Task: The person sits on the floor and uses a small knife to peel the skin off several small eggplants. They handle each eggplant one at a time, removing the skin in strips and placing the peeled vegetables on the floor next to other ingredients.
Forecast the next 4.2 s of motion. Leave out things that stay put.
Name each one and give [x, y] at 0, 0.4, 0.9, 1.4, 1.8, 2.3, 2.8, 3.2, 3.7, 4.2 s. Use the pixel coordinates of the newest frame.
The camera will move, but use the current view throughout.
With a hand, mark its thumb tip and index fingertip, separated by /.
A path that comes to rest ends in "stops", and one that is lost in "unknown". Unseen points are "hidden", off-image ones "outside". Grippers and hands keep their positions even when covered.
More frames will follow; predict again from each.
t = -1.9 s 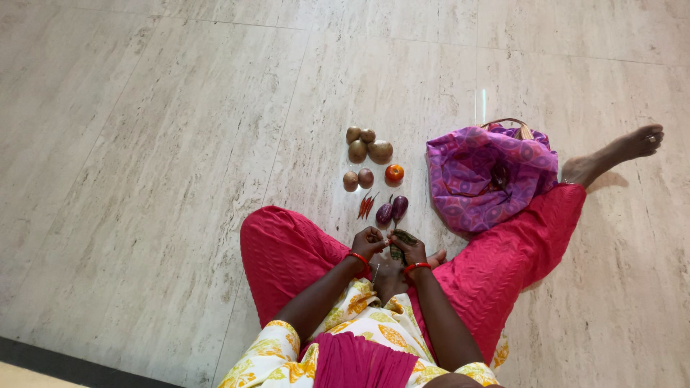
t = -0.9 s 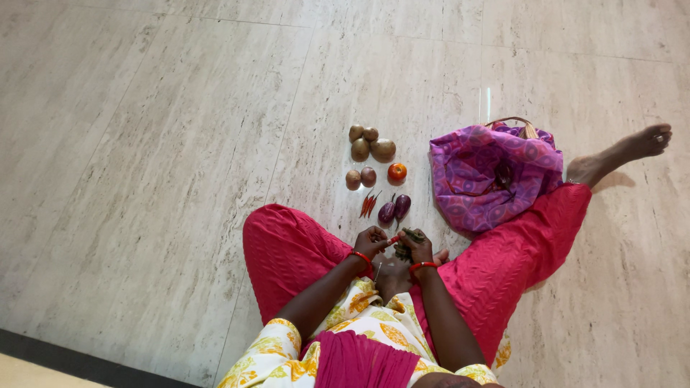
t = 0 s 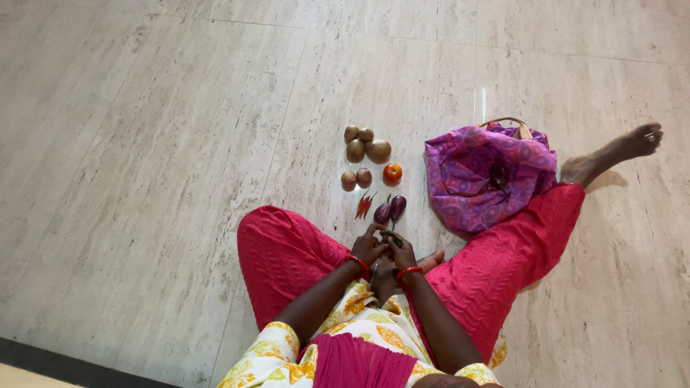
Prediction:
red chilli: [383, 237] [385, 236] [386, 236] [387, 237] [387, 243] [385, 238] [383, 238] [360, 230] [386, 249] [384, 242]
left hand: [387, 245]/[383, 229] [383, 228]/[387, 226] [385, 231]/[387, 228] [380, 228]/[380, 228] [387, 234]/[384, 233] [384, 234]/[381, 232] [379, 230]/[381, 230] [361, 217]/[360, 218] [385, 237]/[381, 237] [384, 236]/[380, 235]
right hand: [386, 233]/[380, 229] [383, 233]/[378, 240] [385, 231]/[382, 248] [395, 226]/[385, 238] [397, 227]/[386, 228] [382, 237]/[378, 234] [381, 233]/[379, 244] [391, 232]/[387, 235] [389, 231]/[382, 233] [380, 242]/[378, 240]

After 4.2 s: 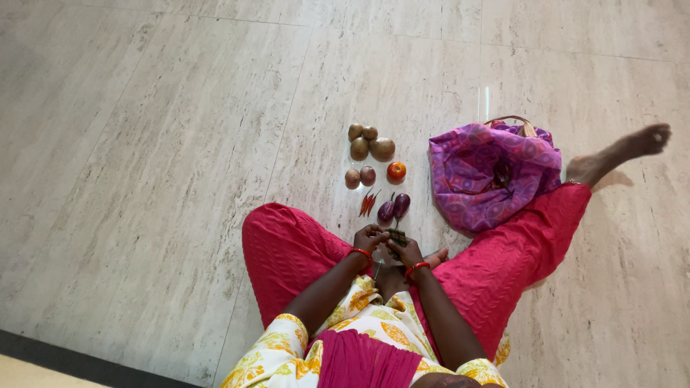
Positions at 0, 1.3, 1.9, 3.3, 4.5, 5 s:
green checked cloth: [397, 237] [394, 241] [391, 243] [386, 260] [490, 214] [467, 208]
red chilli: [389, 236] [384, 227] hidden [357, 208] [367, 210] [364, 209]
left hand: [390, 230]/[386, 229] [377, 216]/[378, 218] [350, 196]/[351, 192] [356, 215]/[354, 198] [358, 212]/[359, 208] [356, 213]/[358, 210]
right hand: [385, 237]/[383, 234] [386, 230]/[385, 245] [386, 236]/[384, 247] [379, 255]/[377, 262] [486, 216]/[493, 214] [467, 210]/[467, 203]

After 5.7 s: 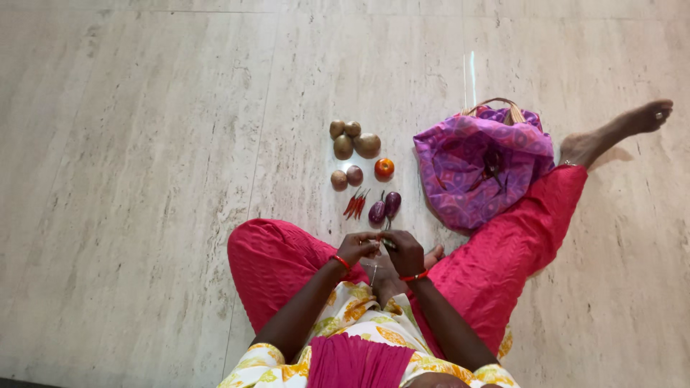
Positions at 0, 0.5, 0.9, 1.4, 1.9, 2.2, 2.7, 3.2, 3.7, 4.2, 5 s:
green checked cloth: [388, 244] [391, 240] [385, 238] [383, 237] [379, 242] [375, 241] [388, 236] [374, 235] [382, 239] [369, 233] [335, 202]
red chilli: [381, 240] [379, 236] [377, 234] [374, 232] [372, 236] [357, 231] [354, 238] [363, 229] [369, 233] [357, 211] [364, 204]
left hand: [376, 245]/[381, 240] [378, 239]/[381, 238] [379, 243]/[380, 249] [370, 232]/[374, 227] [369, 231]/[371, 231] [356, 223]/[358, 224] [344, 214]/[345, 214] [360, 223]/[358, 223] [362, 223]/[359, 221] [342, 205]/[339, 194] [344, 200]/[341, 193]
right hand: [386, 244]/[383, 233] [403, 232]/[397, 220] [380, 236]/[374, 230] [379, 231]/[373, 235] [376, 231]/[372, 248] [371, 233]/[368, 250] [387, 222]/[380, 225] [369, 236]/[367, 223] [372, 236]/[371, 239] [379, 217]/[370, 223] [343, 209]/[340, 188]

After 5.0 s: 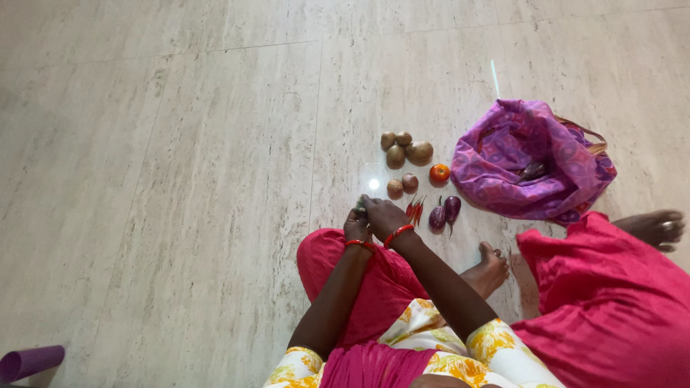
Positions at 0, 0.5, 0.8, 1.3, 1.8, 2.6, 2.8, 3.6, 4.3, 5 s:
green checked cloth: [361, 209] [410, 188] [482, 196] [573, 205] [433, 197] [408, 217] [410, 215] [403, 214] [410, 216] [409, 210]
red chilli: [389, 211] [392, 207] [410, 189] [399, 197] [411, 218] [400, 211] [399, 209] [395, 206] [398, 206] [401, 207]
purple patterned cloth bag: [530, 163] [530, 163] [546, 147] [545, 161] [542, 167] stops
left hand: [369, 209]/[365, 202] [378, 208]/[373, 209] [396, 188]/[390, 191] [386, 195]/[381, 196] [400, 212]/[397, 209] [392, 208]/[392, 203] [392, 206]/[396, 202] [399, 205]/[396, 205] [386, 197]/[392, 197] [407, 212]/[404, 207]
right hand: [370, 216]/[365, 195] [411, 189]/[405, 180] [466, 199]/[475, 182] [561, 205]/[573, 205] [431, 191]/[431, 182] [406, 217]/[407, 214] [401, 210]/[401, 218] [398, 214]/[393, 204] [403, 206]/[404, 224] [407, 204]/[409, 200]

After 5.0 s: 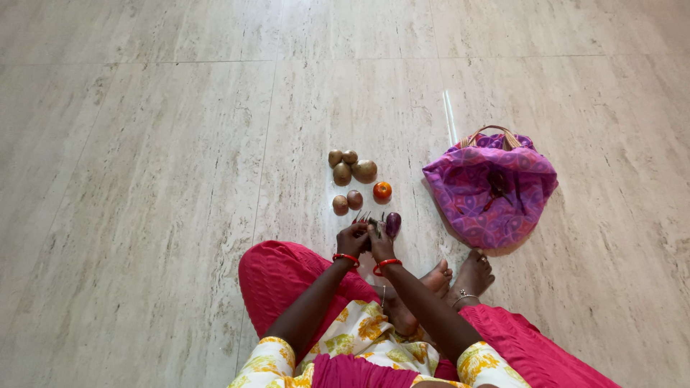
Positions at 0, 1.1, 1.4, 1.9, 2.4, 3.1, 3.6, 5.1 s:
green checked cloth: [373, 228] [377, 226] [381, 229] [377, 232] [379, 217] [379, 229] [453, 205] [434, 260]
red chilli: [365, 225] [363, 226] [371, 224] [369, 228] [370, 229] [368, 224] [356, 228] [331, 239]
left hand: [371, 231]/[369, 226] [370, 232]/[359, 226] [370, 232]/[371, 222] [363, 224]/[366, 221] [361, 224]/[362, 225] [364, 228]/[370, 218] [356, 226]/[356, 221] [397, 322]/[385, 301]
right hand: [372, 223]/[374, 218] [375, 223]/[370, 220] [377, 222]/[372, 220] [368, 226]/[369, 241] [380, 218]/[375, 213] [369, 224]/[369, 231] [444, 208]/[463, 215] [419, 267]/[416, 264]

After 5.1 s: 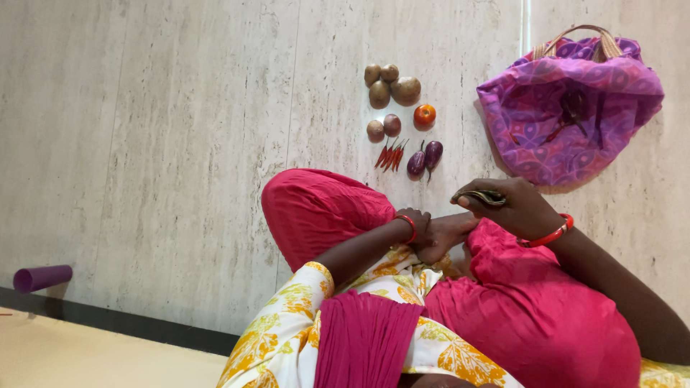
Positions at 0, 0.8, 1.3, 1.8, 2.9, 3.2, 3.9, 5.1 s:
green checked cloth: [484, 197] [489, 186] [493, 182] [467, 189] [473, 213] [414, 224] [452, 181] hidden
left hand: [434, 244]/[423, 221] [385, 267]/[386, 257] [357, 211]/[353, 208] [388, 203]/[384, 195] [454, 226]/[442, 221] [409, 228]/[392, 230] [440, 230]/[434, 230] [430, 195]/[429, 194]
right hand: [463, 204]/[460, 199] [468, 194]/[465, 206] [473, 188]/[469, 199] [447, 198]/[443, 201] [464, 210]/[474, 218] [413, 229]/[417, 224] [449, 184]/[460, 189] [502, 133]/[512, 121]

